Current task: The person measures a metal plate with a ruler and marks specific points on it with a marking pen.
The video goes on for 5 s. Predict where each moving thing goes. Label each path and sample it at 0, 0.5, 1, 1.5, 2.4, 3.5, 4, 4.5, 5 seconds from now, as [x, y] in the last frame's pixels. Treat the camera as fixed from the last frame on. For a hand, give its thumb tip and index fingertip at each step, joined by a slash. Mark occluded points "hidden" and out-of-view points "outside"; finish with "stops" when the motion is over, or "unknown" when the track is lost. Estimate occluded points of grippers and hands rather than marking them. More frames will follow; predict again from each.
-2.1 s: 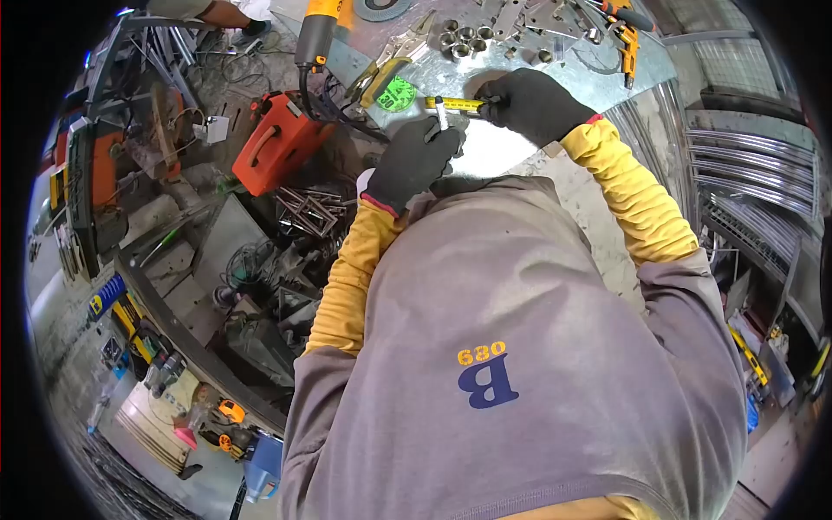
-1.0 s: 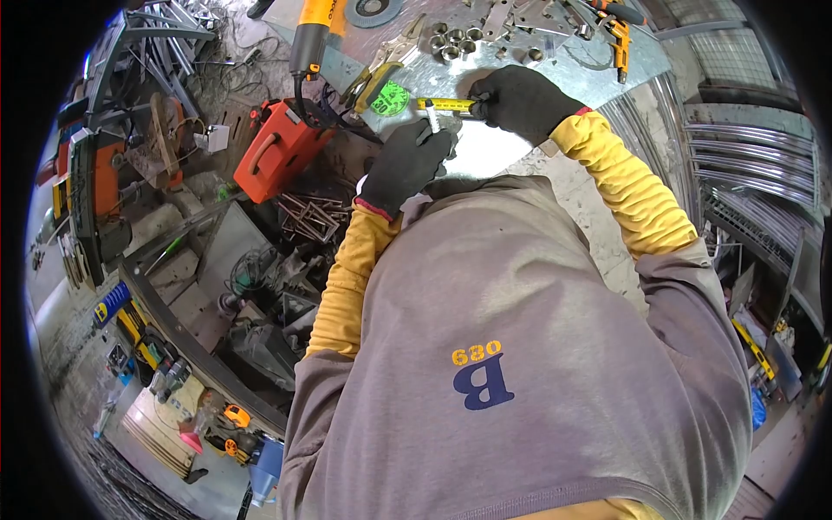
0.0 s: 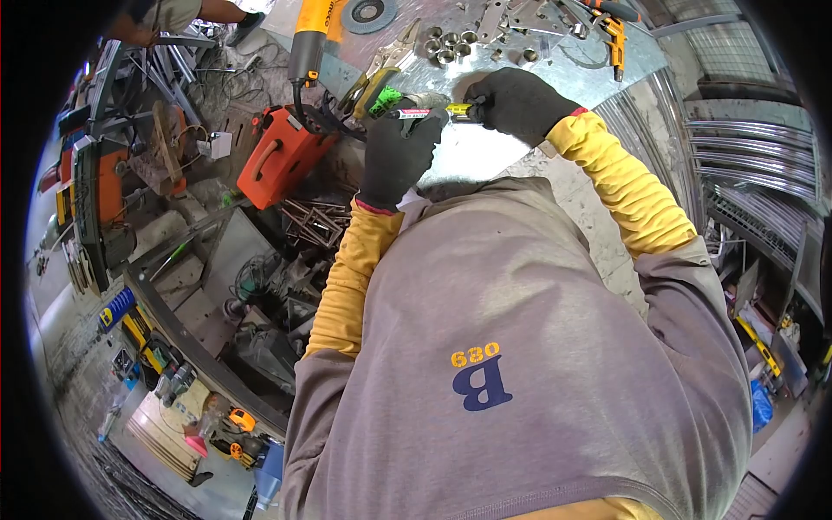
yellow ruler strip: [459, 109] [460, 109] [460, 109] [460, 109] [462, 104] [544, 54] [549, 54] [562, 93] [503, 80]
white marking pen: [416, 114] [421, 114] [418, 114] [419, 113] [365, 130] [382, 116] [372, 108] [445, 80] [445, 105]
left hand: [444, 115]/[436, 137] [445, 116]/[437, 133] [444, 117]/[439, 134] [444, 118]/[440, 131] [356, 124]/[386, 121] [383, 107]/[396, 119] [373, 102]/[394, 94] [448, 86]/[437, 74] [451, 117]/[442, 100]
right hand: [480, 110]/[474, 102] [480, 111]/[473, 102] [483, 111]/[474, 102] [479, 111]/[470, 102] [466, 123]/[471, 102] [543, 79]/[549, 62] [541, 78]/[544, 62] [549, 111]/[548, 94] [490, 112]/[483, 92]

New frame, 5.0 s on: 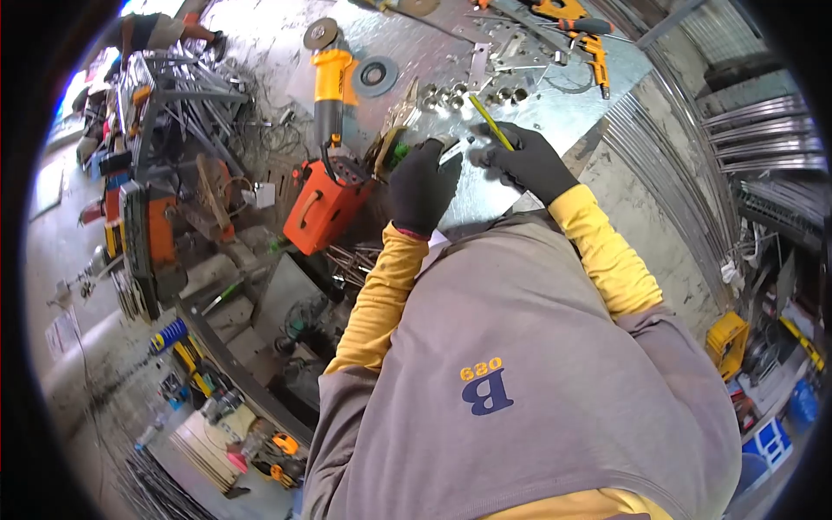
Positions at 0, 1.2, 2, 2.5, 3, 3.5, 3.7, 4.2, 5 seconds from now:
yellow ruler strip: [493, 125] [454, 128] stops
white marking pen: [449, 155] [377, 182] [403, 165] [409, 163] stops
left hand: [455, 165]/[446, 151] [399, 176]/[411, 163] [432, 163]/[433, 163] [437, 161]/[435, 167] [443, 164]/[441, 169] [443, 162]/[439, 168] [436, 155]/[436, 164] [433, 157]/[433, 165] [441, 159]/[441, 166]
right hand: [484, 157]/[479, 138] [459, 165]/[449, 146] stops

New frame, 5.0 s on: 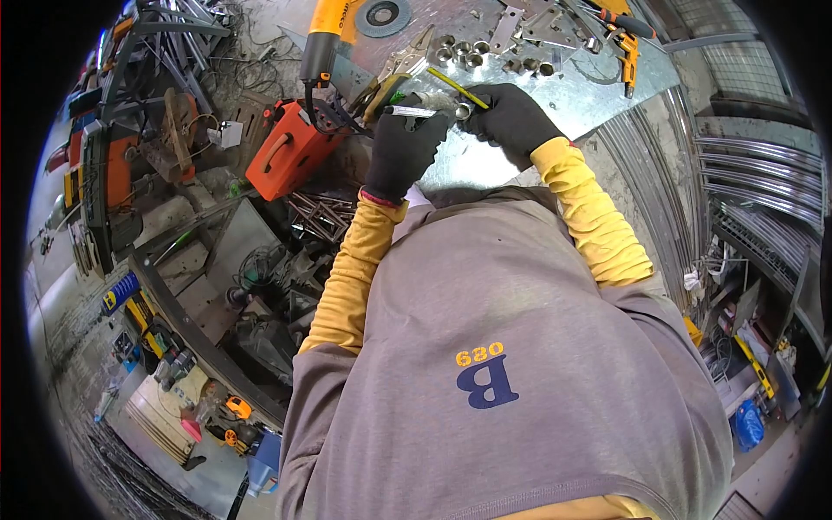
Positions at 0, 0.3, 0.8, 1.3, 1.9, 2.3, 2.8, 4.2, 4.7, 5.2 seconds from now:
yellow ruler strip: [460, 90] [460, 88] [461, 89] [460, 88] [459, 89] [466, 90] [465, 108] [466, 116] stops
white marking pen: [415, 112] [403, 101] [406, 96] [407, 98] [407, 98] [392, 97] [401, 108] stops
short steel tube piece: [463, 112] [462, 112] [461, 111] [461, 112] [462, 112] [465, 113] [465, 128] stops
left hand: [450, 118]/[447, 126] [440, 108]/[436, 118] [439, 100]/[435, 115] [440, 101]/[435, 116] [440, 102]/[437, 116] [433, 114]/[442, 97] [434, 129]/[437, 119] [433, 137]/[440, 118] stops

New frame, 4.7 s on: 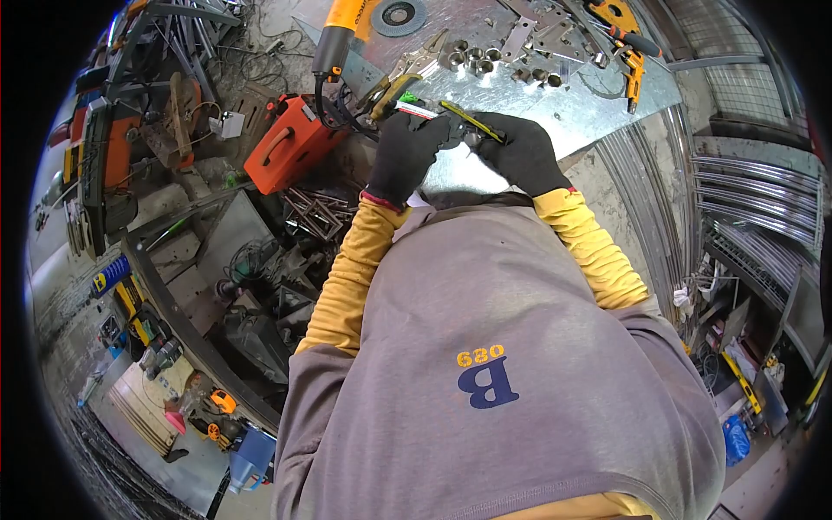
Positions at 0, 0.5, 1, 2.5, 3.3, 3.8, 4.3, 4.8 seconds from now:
yellow ruler strip: [473, 121] [473, 120] [473, 122] [519, 92] [521, 92] [525, 92] [522, 91] [506, 102]
white marking pen: [417, 110] [416, 110] [413, 111] [382, 165] [387, 165] [389, 158] [327, 147] [451, 134]
short steel tube piece: [471, 139] [472, 139] [471, 138] [481, 103] [482, 102] [485, 101] [478, 98] hidden
small metal plate: [456, 131] [456, 131] [455, 131] [477, 124] [480, 122] [484, 122] [481, 114] hidden
left hand: [444, 140]/[449, 124] [443, 142]/[449, 125] [437, 140]/[444, 125] [446, 150]/[444, 116] [452, 149]/[451, 116] [447, 134]/[452, 111] [368, 116]/[382, 94] [471, 148]/[452, 105]
right hand: [466, 139]/[470, 120] [466, 138]/[471, 120] [467, 139]/[471, 119] [484, 132]/[471, 101] [486, 131]/[472, 103] [494, 132]/[475, 106] [493, 119]/[482, 103] [481, 122]/[474, 125]

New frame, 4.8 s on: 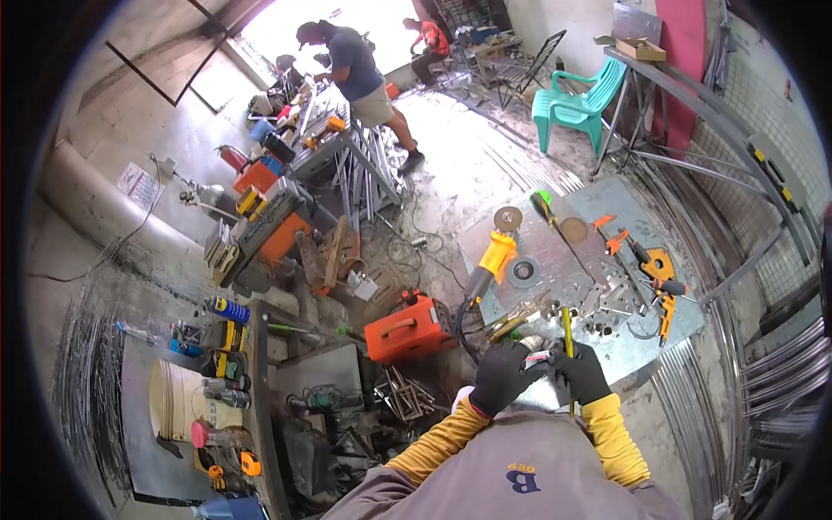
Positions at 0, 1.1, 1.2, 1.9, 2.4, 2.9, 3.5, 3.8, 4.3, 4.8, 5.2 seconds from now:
white marking pen: [536, 359] [505, 368] [507, 364] [544, 361] [549, 359] [544, 355] [543, 357] [543, 355] [529, 330] [532, 340] [534, 342]
left hand: [545, 369]/[540, 342] [512, 377]/[505, 368] [514, 372]/[504, 364] [541, 367]/[539, 356] [545, 365]/[544, 353] [541, 362]/[538, 352] [541, 360]/[534, 356] [542, 359]/[534, 356] [532, 325]/[544, 341] [544, 349]/[543, 351] [546, 355]/[542, 356]
right hand: [553, 355]/[549, 357] [577, 349]/[556, 352] [573, 347]/[556, 350] [575, 378]/[577, 366] [570, 368]/[571, 357] [569, 365]/[567, 352] [568, 360]/[567, 347] [566, 363]/[567, 350] stops

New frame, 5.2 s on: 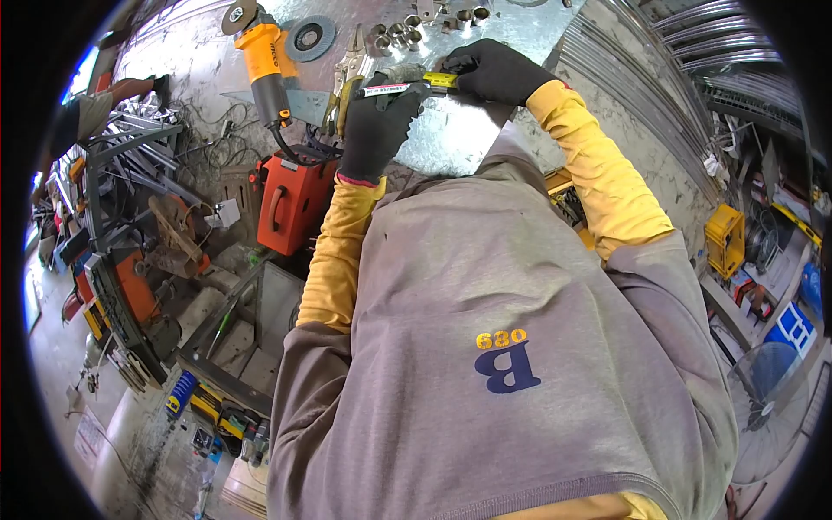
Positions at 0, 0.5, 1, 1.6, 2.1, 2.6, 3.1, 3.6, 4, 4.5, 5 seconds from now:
white marking pen: [390, 90] [393, 88] [398, 89] [404, 90] stops

